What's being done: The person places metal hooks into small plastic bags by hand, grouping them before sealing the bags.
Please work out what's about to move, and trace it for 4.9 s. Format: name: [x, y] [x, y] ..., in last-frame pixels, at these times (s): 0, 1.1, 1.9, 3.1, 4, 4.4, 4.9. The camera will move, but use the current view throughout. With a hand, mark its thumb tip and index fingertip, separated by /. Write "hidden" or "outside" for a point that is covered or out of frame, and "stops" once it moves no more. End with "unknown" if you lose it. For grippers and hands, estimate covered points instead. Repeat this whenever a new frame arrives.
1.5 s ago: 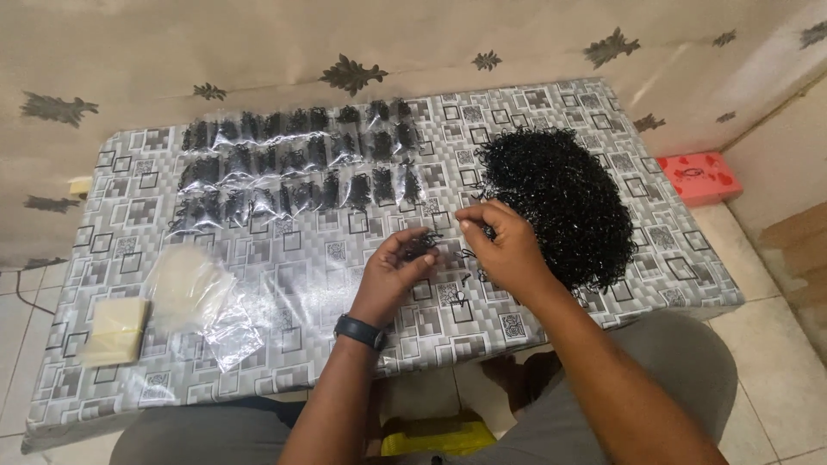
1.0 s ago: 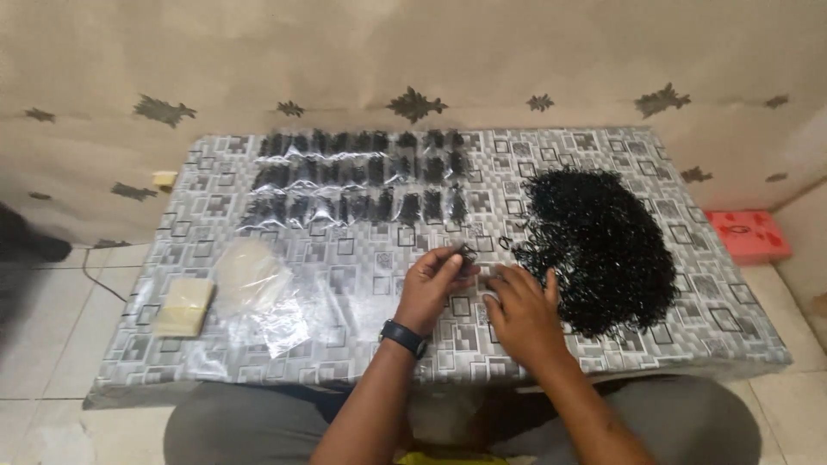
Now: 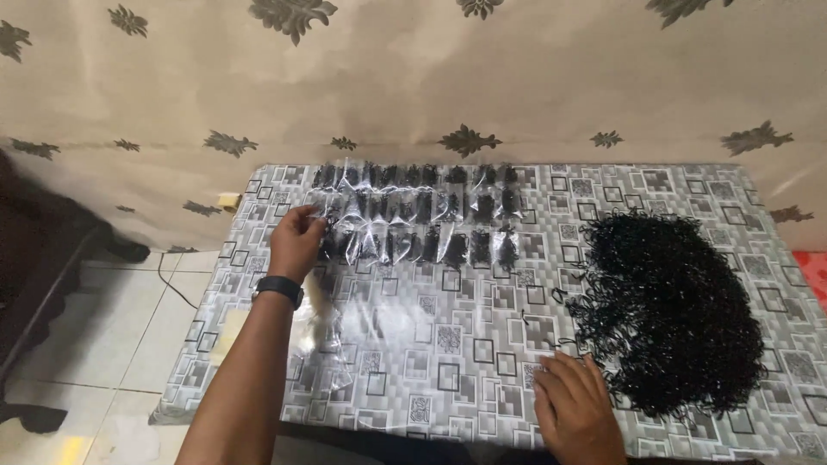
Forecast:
small clear plastic bag of black hooks: [317, 217] [357, 167] hidden hidden hidden hidden hidden
left hand: [322, 220]/[319, 211] [369, 172]/[358, 150] [405, 204]/[398, 185] [481, 355]/[483, 339] [484, 366]/[499, 335] [479, 365]/[490, 338] [406, 333]/[411, 335]
right hand: [538, 389]/[534, 376] [540, 386]/[534, 376] [538, 379]/[536, 372] [535, 323]/[544, 287] [614, 329]/[620, 314] [621, 316]/[640, 298] [646, 325]/[650, 307]

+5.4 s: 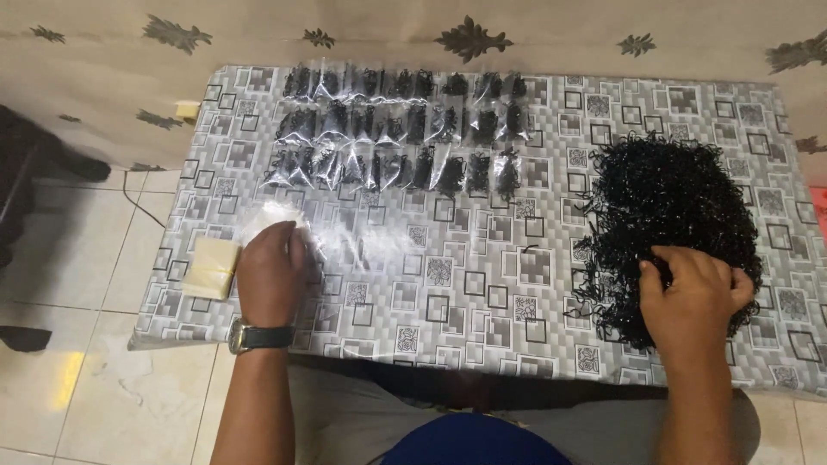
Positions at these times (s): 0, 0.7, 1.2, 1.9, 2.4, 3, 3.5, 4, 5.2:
small clear plastic bag: hidden [494, 276] [524, 275] [518, 276] [517, 273] [515, 274] [513, 281] [527, 267] [497, 250]
left hand: [295, 233]/[294, 224] [494, 278]/[483, 258] [514, 279]/[509, 259] [514, 275]/[509, 254] [527, 292]/[520, 251] [518, 290]/[514, 250] [522, 305]/[518, 255] [529, 298]/[538, 245] [507, 266]/[500, 222]
right hand: [647, 265]/[654, 255] [508, 277]/[507, 269] [544, 281]/[550, 276] [532, 283]/[540, 274] [544, 276]/[546, 274] [536, 282]/[540, 279] [528, 290]/[521, 276] [552, 282]/[536, 262] [546, 234]/[552, 225]

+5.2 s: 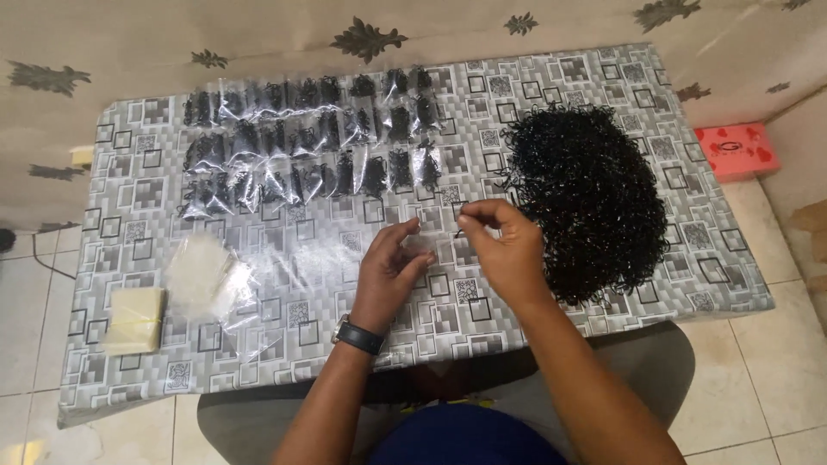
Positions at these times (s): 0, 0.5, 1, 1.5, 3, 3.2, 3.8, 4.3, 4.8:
pinch of black metal hooks: hidden hidden [517, 217] [453, 225] hidden hidden hidden hidden hidden
left hand: [431, 259]/[416, 218] [429, 259]/[413, 218] [428, 259]/[413, 220] [431, 262]/[415, 220] [421, 254]/[403, 219] [429, 258]/[408, 221] [429, 259]/[410, 220] [422, 259]/[405, 226] [413, 251]/[403, 225]
right hand: [458, 221]/[461, 211] [446, 231]/[443, 225] [517, 228]/[524, 208] [462, 226]/[458, 214] [522, 230]/[518, 231] [499, 223]/[498, 217] [457, 221]/[444, 214] [479, 246]/[471, 238] [521, 233]/[519, 222]

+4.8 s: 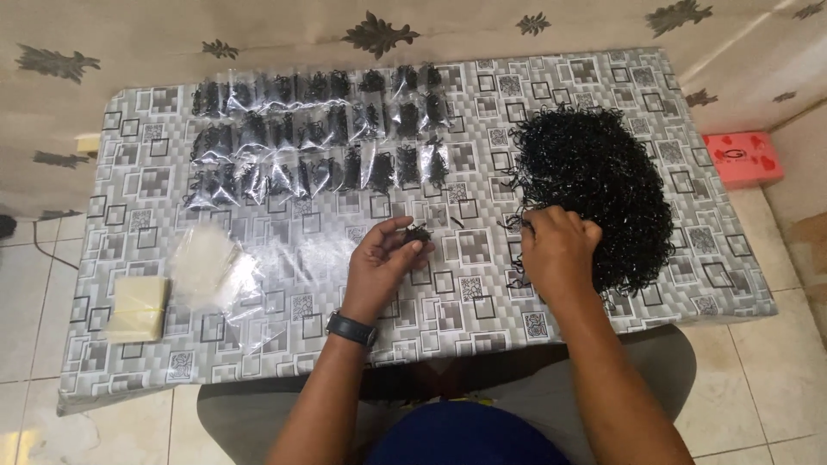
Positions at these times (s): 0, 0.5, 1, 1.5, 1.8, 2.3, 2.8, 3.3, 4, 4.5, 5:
pinch of black metal hooks: [523, 223] [457, 218] [439, 224] [445, 216] [440, 223] [437, 225] [435, 233] hidden hidden hidden hidden
right hand: [528, 232]/[526, 220] [460, 227]/[459, 214] [446, 229]/[442, 220] [453, 220]/[450, 215] [447, 230]/[441, 225] [448, 231]/[442, 224] [447, 234]/[439, 230] [471, 244]/[462, 231] [464, 262]/[461, 255] stops

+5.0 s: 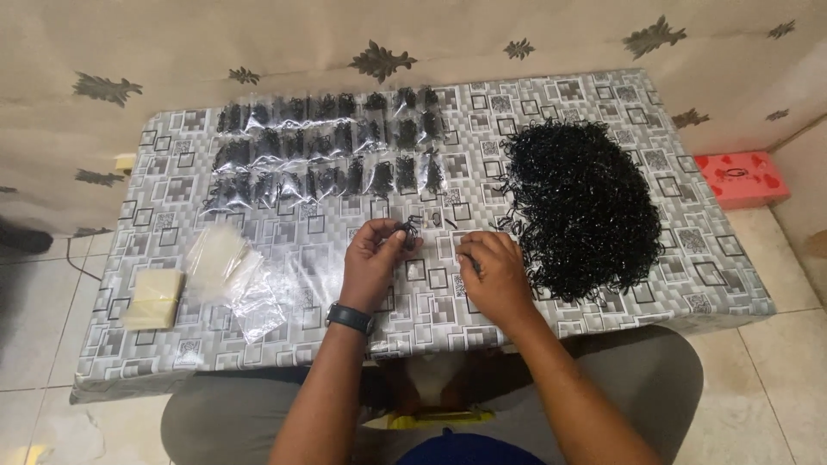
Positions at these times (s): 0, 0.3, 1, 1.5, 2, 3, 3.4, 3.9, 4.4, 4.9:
small clear plastic bag: [403, 232] [400, 230] [392, 230] [394, 230] [408, 236] [461, 245] stops
left hand: [402, 233]/[399, 224] [400, 234]/[395, 219] [396, 236]/[392, 224] [398, 244]/[386, 211] [414, 253]/[409, 214] [462, 259]/[463, 216] stops
right hand: [462, 259]/[457, 255] [463, 260]/[457, 257] [460, 262]/[453, 257] [467, 257]/[459, 251] [520, 239]/[515, 231] [494, 223]/[492, 217] [496, 221]/[494, 215] [494, 227]/[492, 218] [491, 228]/[486, 223] [488, 231]/[486, 222]

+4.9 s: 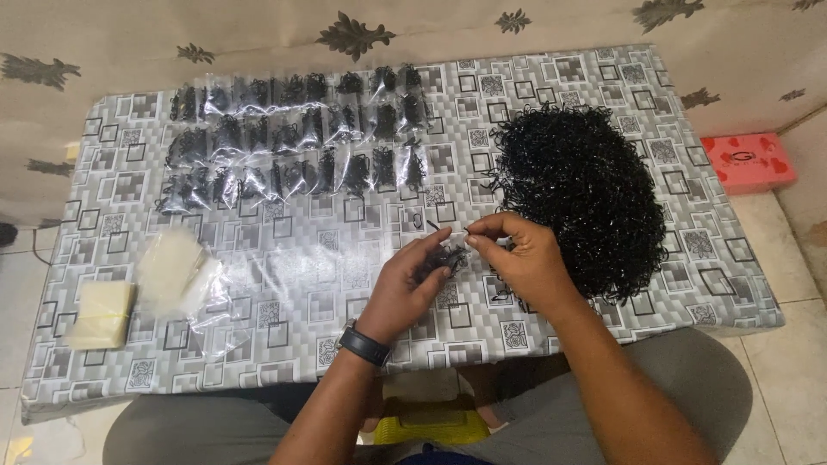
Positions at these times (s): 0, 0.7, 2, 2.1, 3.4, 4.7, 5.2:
small clear plastic bag: [442, 258] [413, 235] [417, 235] [417, 235] [413, 240] [403, 228] [387, 223]
left hand: [444, 269]/[448, 225] [418, 248]/[407, 212] [419, 248]/[412, 223] [419, 248]/[413, 223] [418, 251]/[411, 224] [416, 235]/[409, 211] [392, 238]/[388, 205]
right hand: [471, 241]/[469, 230] [464, 261]/[451, 252] [461, 284]/[447, 270] [465, 290]/[446, 271] [449, 266]/[442, 262] [443, 273]/[443, 263] [444, 265]/[441, 261]

